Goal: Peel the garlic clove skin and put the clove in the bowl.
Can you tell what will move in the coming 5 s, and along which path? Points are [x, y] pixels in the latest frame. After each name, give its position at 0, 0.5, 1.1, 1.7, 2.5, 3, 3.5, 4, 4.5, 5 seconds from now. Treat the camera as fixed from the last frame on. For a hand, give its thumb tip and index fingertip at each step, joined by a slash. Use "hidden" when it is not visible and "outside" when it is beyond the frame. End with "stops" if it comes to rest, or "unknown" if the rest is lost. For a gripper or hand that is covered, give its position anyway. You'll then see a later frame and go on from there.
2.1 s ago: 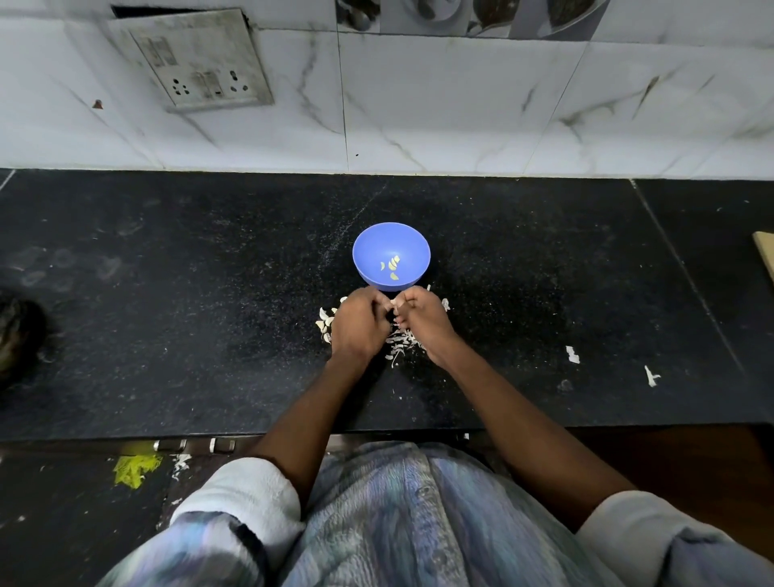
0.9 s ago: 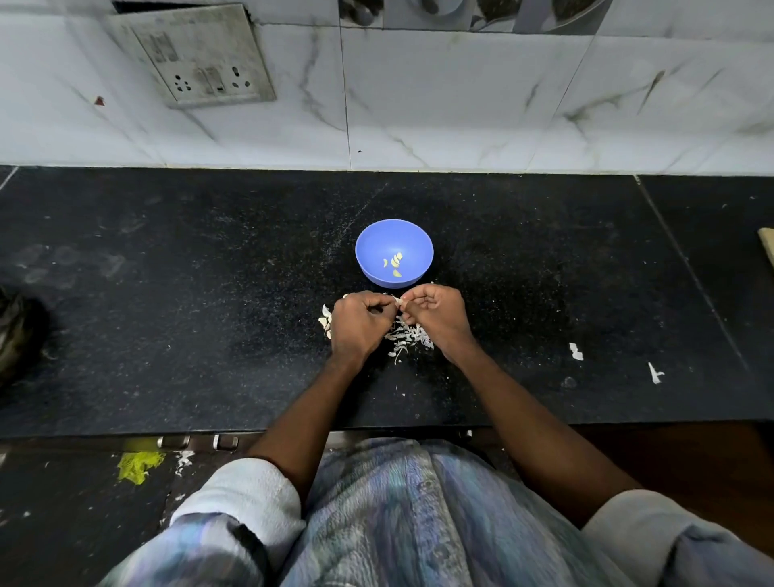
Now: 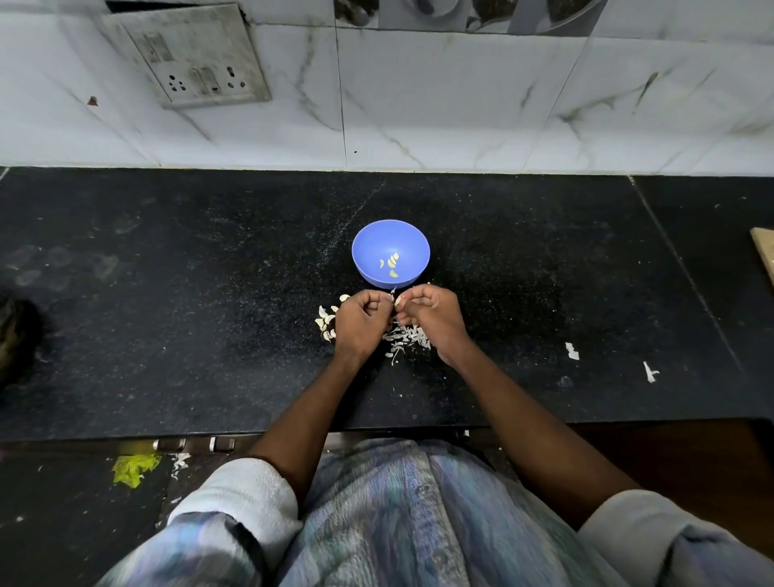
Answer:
left hand: [386, 303]/[392, 306] [396, 308]/[395, 306] [389, 311]/[389, 313] [391, 312]/[397, 311] [383, 317]/[388, 319] [381, 315]/[389, 312] [374, 317]/[389, 303] [392, 309]/[395, 306] [397, 311]/[397, 309] [377, 300]/[385, 303]
right hand: [402, 307]/[402, 304] [403, 307]/[399, 304] [402, 308]/[399, 306] [402, 314]/[398, 315] [402, 315]/[396, 310] [415, 309]/[408, 306] [417, 310]/[408, 308] [400, 312]/[399, 308] [405, 311]/[401, 310] [418, 309]/[411, 300]

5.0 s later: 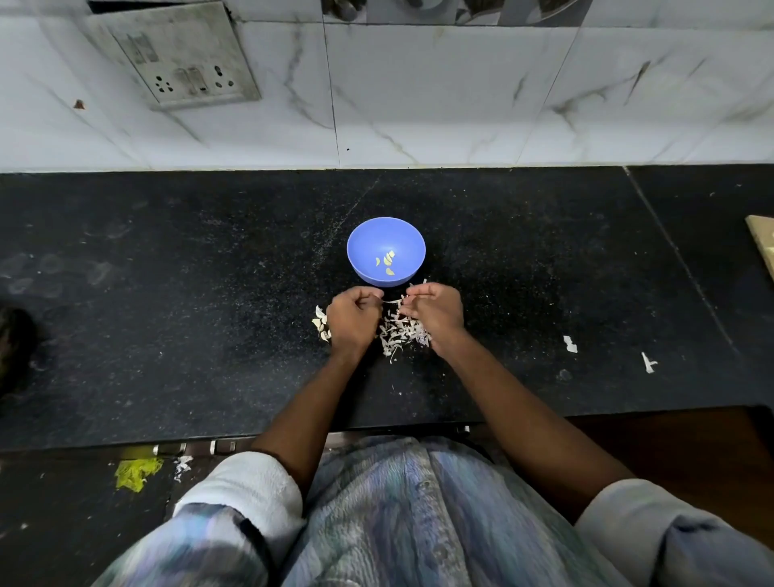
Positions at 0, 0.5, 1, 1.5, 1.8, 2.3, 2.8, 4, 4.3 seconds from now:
small garlic clove: [400, 300] [393, 303] [385, 307] [389, 300] [391, 294] [388, 299] [387, 299] [386, 263] [390, 257]
left hand: [374, 299]/[382, 301] [357, 318]/[367, 308] [384, 312]/[384, 305] [385, 304]/[387, 297] [385, 300]/[391, 293] [389, 302]/[393, 306] [384, 302]/[394, 309] [379, 269]/[386, 268] [380, 267]/[387, 258]
right hand: [414, 307]/[408, 298] [387, 331]/[388, 332] [390, 311]/[384, 315] [393, 302]/[388, 306] [394, 296]/[389, 300] [396, 309]/[389, 298] [400, 302]/[394, 301] [408, 293]/[407, 292] [405, 274]/[409, 285]

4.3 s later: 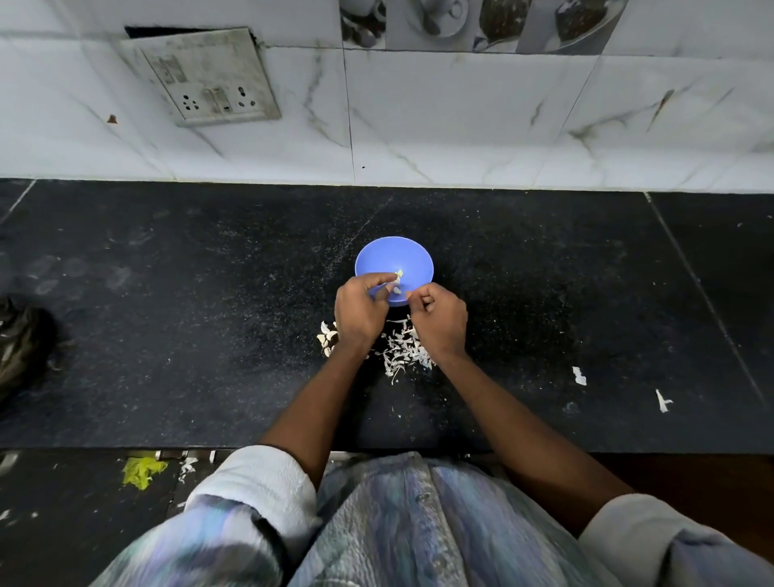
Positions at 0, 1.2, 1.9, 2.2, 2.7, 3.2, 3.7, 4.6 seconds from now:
small garlic clove: hidden [350, 327] [391, 321] [403, 329] [403, 329] [399, 326] [399, 331] [398, 324]
left hand: [386, 288]/[394, 279] [306, 341]/[321, 326] [391, 326]/[391, 317] [397, 334]/[399, 322] [395, 335]/[400, 325] [394, 331]/[398, 322] [393, 336]/[398, 325] [394, 329]/[398, 319]
right hand: [410, 296]/[414, 307] [367, 333]/[352, 325] [396, 322]/[399, 313] [414, 333]/[409, 322] [414, 333]/[409, 333] [406, 327]/[405, 330] [409, 330]/[403, 335] [411, 324]/[402, 330]

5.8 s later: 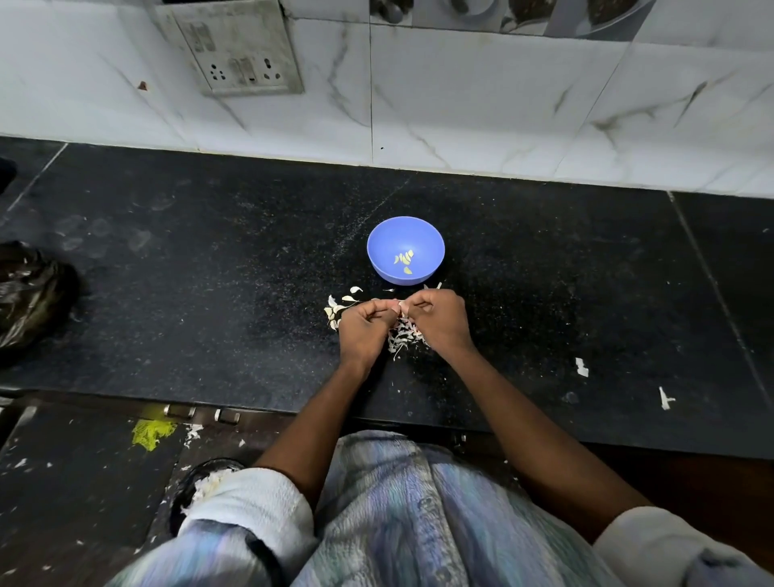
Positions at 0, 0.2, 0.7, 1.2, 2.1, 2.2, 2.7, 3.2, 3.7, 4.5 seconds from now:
right hand: [407, 310]/[404, 309] [412, 307]/[406, 307] [421, 307]/[421, 317] [421, 307]/[422, 316] [410, 300]/[408, 300] stops

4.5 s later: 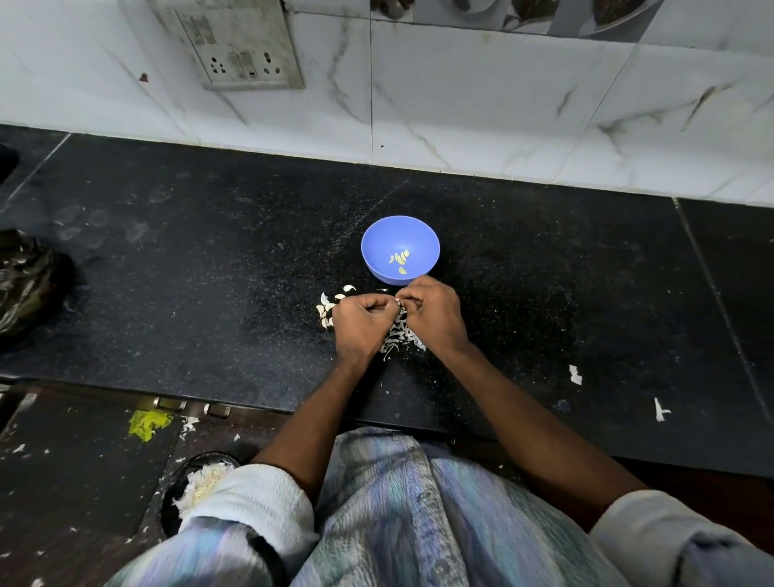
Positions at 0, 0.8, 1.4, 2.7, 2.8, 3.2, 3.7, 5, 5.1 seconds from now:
left hand: [392, 303]/[396, 310] [392, 303]/[394, 300] [380, 309]/[390, 300] [390, 311]/[399, 312] [386, 312]/[393, 311] [388, 321]/[396, 316] [372, 314]/[388, 311] [392, 313]/[394, 306] [391, 309]/[389, 299]
right hand: [408, 304]/[401, 297] [403, 311]/[399, 306] [405, 305]/[403, 297] [401, 309]/[400, 297] [403, 315]/[400, 304] [406, 312]/[399, 299] [402, 319]/[413, 308] [404, 312]/[403, 300] [403, 311]/[403, 301]

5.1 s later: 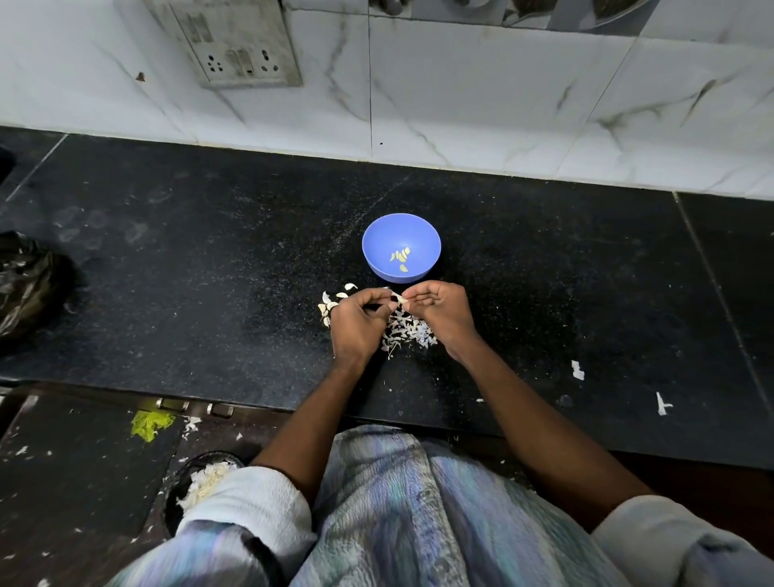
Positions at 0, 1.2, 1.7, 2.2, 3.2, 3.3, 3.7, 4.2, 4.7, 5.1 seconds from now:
small garlic clove: hidden hidden hidden hidden hidden hidden hidden [335, 311] [340, 302] [360, 298]
left hand: [393, 307]/[391, 297] [395, 302]/[396, 303] [388, 298]/[390, 301] [388, 310]/[393, 305] [347, 309]/[360, 298] [321, 311]/[334, 294] [293, 313]/[304, 298] [302, 310]/[316, 298] [333, 312]/[337, 298] [335, 310]/[343, 299]
right hand: [405, 309]/[405, 299] [403, 304]/[396, 292] [402, 297]/[395, 291] [410, 301]/[406, 297] [369, 272]/[364, 272] [355, 299]/[343, 294] [333, 319]/[325, 312] [341, 323]/[332, 313] [352, 307]/[346, 302] [373, 304]/[360, 297]

